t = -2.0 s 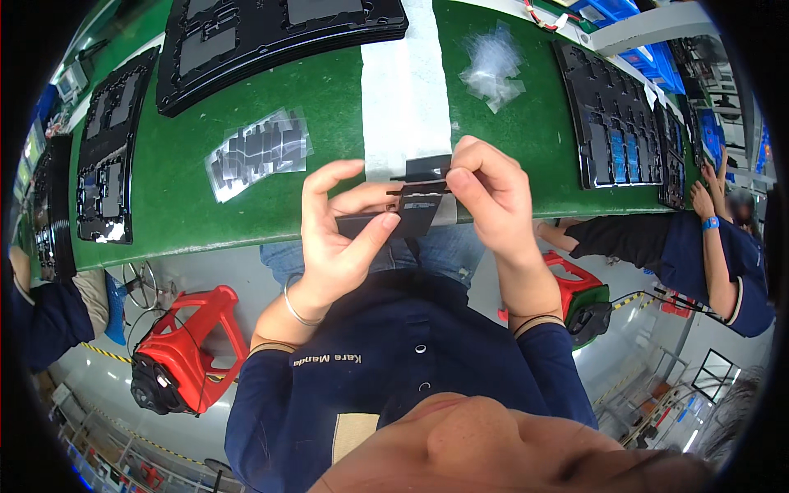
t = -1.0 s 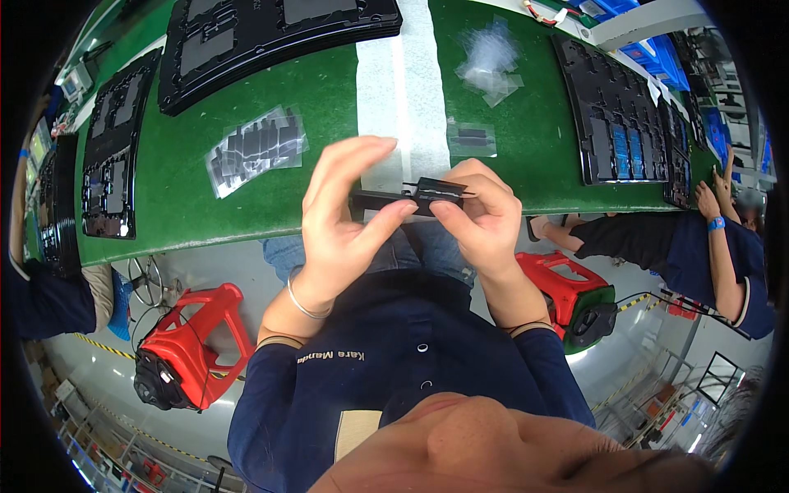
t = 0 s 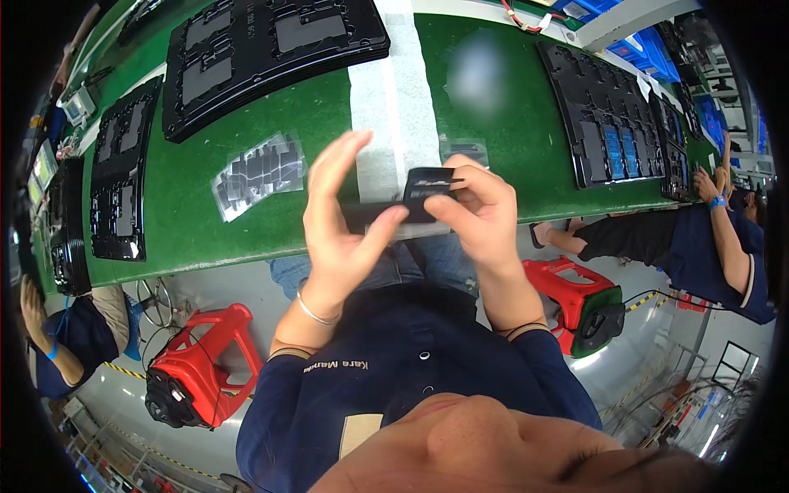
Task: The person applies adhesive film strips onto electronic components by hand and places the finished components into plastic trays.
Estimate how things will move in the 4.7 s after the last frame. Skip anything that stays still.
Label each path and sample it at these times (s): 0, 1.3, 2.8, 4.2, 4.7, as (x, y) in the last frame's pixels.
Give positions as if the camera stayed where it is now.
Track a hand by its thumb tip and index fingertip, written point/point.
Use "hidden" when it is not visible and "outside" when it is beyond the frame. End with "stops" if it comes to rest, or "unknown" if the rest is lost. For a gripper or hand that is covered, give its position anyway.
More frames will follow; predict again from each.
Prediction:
black L-shaped battery: (407, 211) (399, 214) (394, 220) (389, 219) (389, 203)
left hand: (410, 216)/(375, 147) (398, 229)/(370, 172) (362, 218)/(378, 203) (364, 215)/(385, 199) (366, 201)/(378, 181)
right hand: (420, 204)/(434, 192) (452, 205)/(442, 174) (448, 201)/(449, 176) (416, 152)/(413, 177) (411, 160)/(410, 163)

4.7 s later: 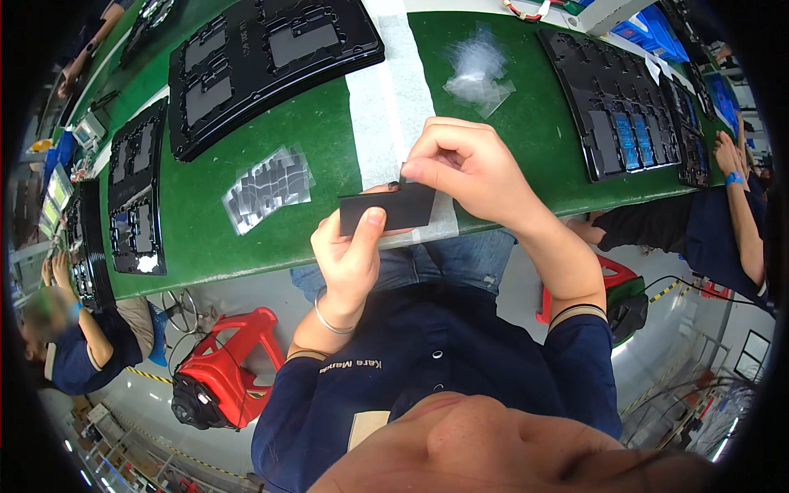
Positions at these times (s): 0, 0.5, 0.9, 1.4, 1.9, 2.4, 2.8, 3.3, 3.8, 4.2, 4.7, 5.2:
black L-shaped battery: (394, 210) (339, 182) (269, 3) outside outside outside outside outside outside outside outside hidden
black L-shaped battery: (205, 47) (205, 47) (205, 47) (205, 47) (205, 47) (205, 47) (205, 47) (205, 47) (205, 47) (200, 46) (364, 121) (404, 181)
black adhesive film strip: hidden hidden hidden (469, 200) (406, 158) (398, 141) (408, 161) (392, 154) (393, 156) (393, 156) (393, 156) hidden
clear plastic backing film: hidden hidden hidden (471, 197) (413, 156) (405, 140) (410, 158) (476, 62) hidden hidden hidden hidden
left hand: (371, 208)/(383, 188) (330, 190)/(339, 165) (267, 9)/outside (309, 32)/(315, 14) (394, 155)/(408, 122) (388, 141)/(390, 143) (394, 156)/(400, 154) (377, 153)/(380, 136) (181, 50)/(189, 48) (178, 48)/(176, 45) (324, 101)/(312, 76) (382, 157)/(390, 176)
right hand: (412, 165)/(412, 169) (462, 163)/(445, 149) (449, 236)/(453, 170) (471, 238)/(459, 218) (438, 171)/(416, 179) (394, 153)/(410, 111) (402, 151)/(421, 144) (484, 61)/(493, 44) (463, 67)/(469, 52) (453, 75)/(455, 59) (386, 123)/(391, 109) (398, 95)/(393, 129)

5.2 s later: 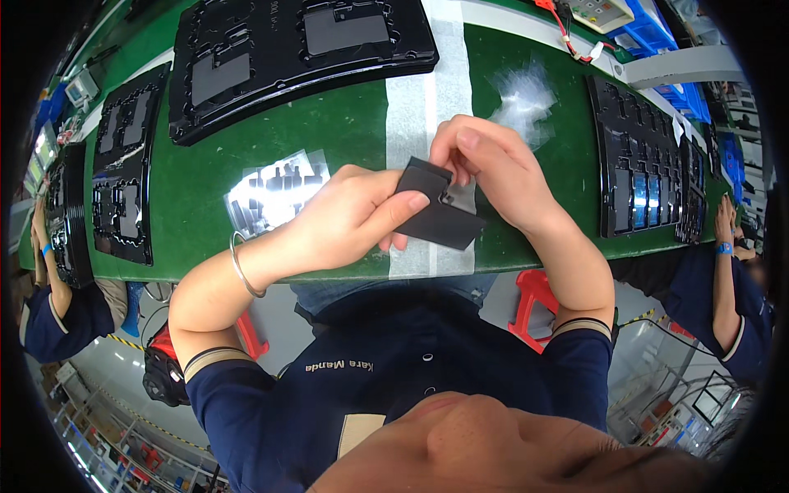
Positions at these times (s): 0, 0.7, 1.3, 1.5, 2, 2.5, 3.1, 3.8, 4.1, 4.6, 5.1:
black L-shaped battery: (432, 214) (431, 229) (431, 211) (430, 210) (437, 220) (426, 186) (499, 164) (493, 224) (487, 246) (486, 251) (485, 256)
black adhesive film strip: hidden hidden hidden hidden hidden hidden (428, 185) (428, 199) (429, 207) (429, 209) (431, 214)
left hand: (421, 194)/(420, 210) (426, 210)/(396, 224) (417, 192)/(400, 212) (416, 191)/(402, 210) (421, 202)/(415, 221) (411, 182)/(419, 184) (401, 229)/(416, 193) (383, 245)/(406, 206) (383, 242)/(401, 210) (383, 240)/(400, 214) unknown
right hand: (454, 132)/(437, 165) (422, 180)/(445, 196) (428, 159)/(433, 178) (429, 165)/(439, 176) (457, 156)/(410, 142) (450, 177)/(407, 114) (521, 173)/(525, 155) (490, 253)/(473, 187) (481, 264)/(460, 203) unknown

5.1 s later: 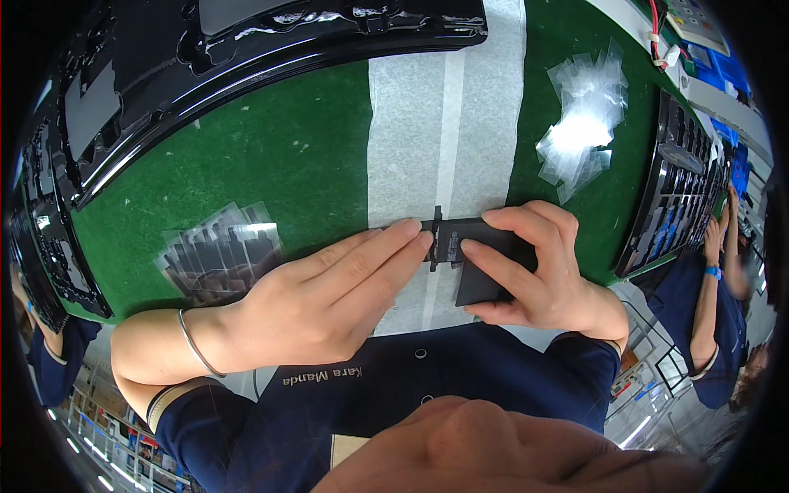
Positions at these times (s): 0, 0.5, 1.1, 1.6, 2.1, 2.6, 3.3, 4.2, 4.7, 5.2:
black L-shaped battery: (485, 256) (483, 257) (488, 249) (502, 284) (428, 345) (412, 328) (423, 340) (428, 349) (424, 352) (429, 372)
black adhesive film strip: (432, 239) (433, 239) (434, 230) (500, 235) (459, 315) (435, 298) (457, 339) (465, 326) (445, 335) (459, 347)
right hand: (483, 303)/(471, 248) (484, 303)/(473, 247) (488, 300)/(470, 251) (513, 276)/(523, 258) (498, 321)/(515, 305) (603, 156)/(607, 156) (443, 329)/(446, 326) (445, 328)/(453, 311) (463, 344)/(481, 336) (409, 402)/(466, 359)

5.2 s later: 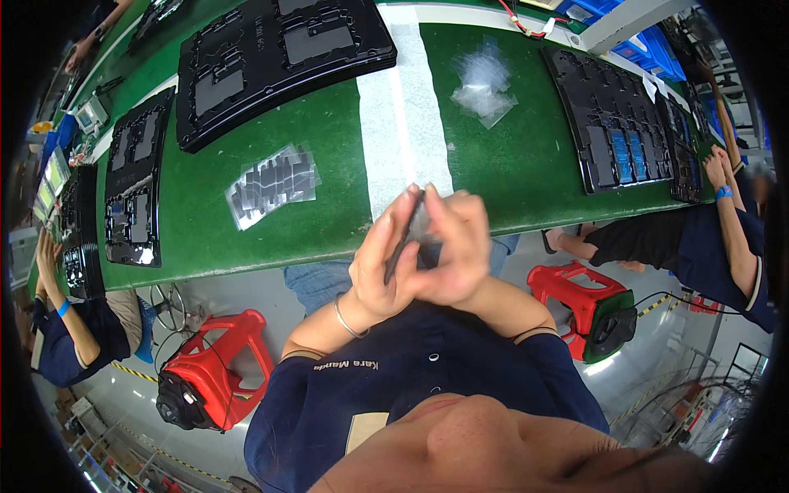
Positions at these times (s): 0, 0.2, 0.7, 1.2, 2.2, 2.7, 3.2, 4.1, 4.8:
black L-shaped battery: (404, 234) (396, 215) (394, 225) (391, 234) (392, 237) (397, 226) (388, 228) (386, 222) (397, 225)
black adhesive film strip: (418, 197) (403, 187) (421, 194) hidden hidden hidden hidden hidden hidden
left hand: (409, 242)/(383, 213) (392, 238)/(349, 185) (367, 229)/(377, 213) (362, 227)/(370, 212) (359, 232)/(371, 217) (370, 222)/(383, 207) (362, 221)/(377, 206) (356, 219)/(369, 200) (379, 225)/(389, 207)
right hand: (395, 282)/(421, 195) (428, 258)/(432, 177) (420, 213)/(426, 204) (411, 234)/(405, 194) (444, 188)/(429, 216) (425, 189)/(437, 206) (423, 202)/(429, 199) (426, 182)/(421, 192) (415, 174)/(411, 198)

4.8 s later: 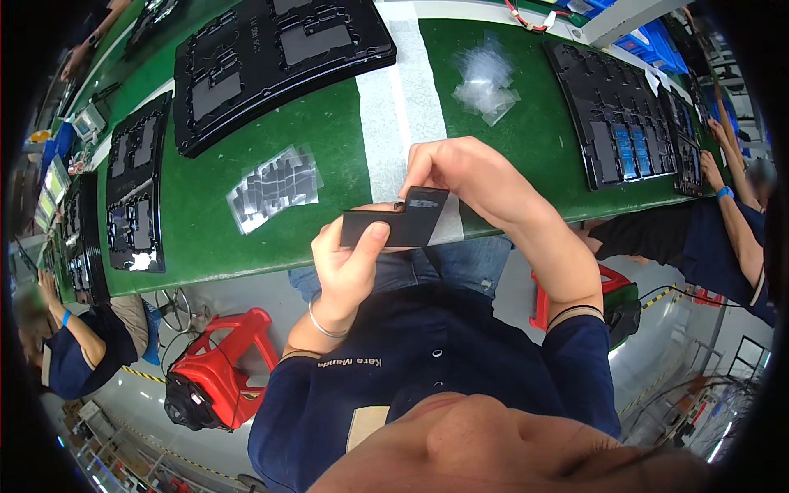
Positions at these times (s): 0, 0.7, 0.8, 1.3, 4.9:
black L-shaped battery: (401, 224) (341, 193) (265, 173) (200, 49) (191, 45)
left hand: (383, 224)/(392, 206) (331, 200)/(340, 180) (270, 154)/(278, 133) (205, 54)/(214, 45) (161, 470)/(147, 475)
right hand: (418, 172)/(414, 197) (435, 183)/(427, 174) (456, 192)/(454, 185) (475, 191)/(470, 185) (524, 277)/(531, 277)

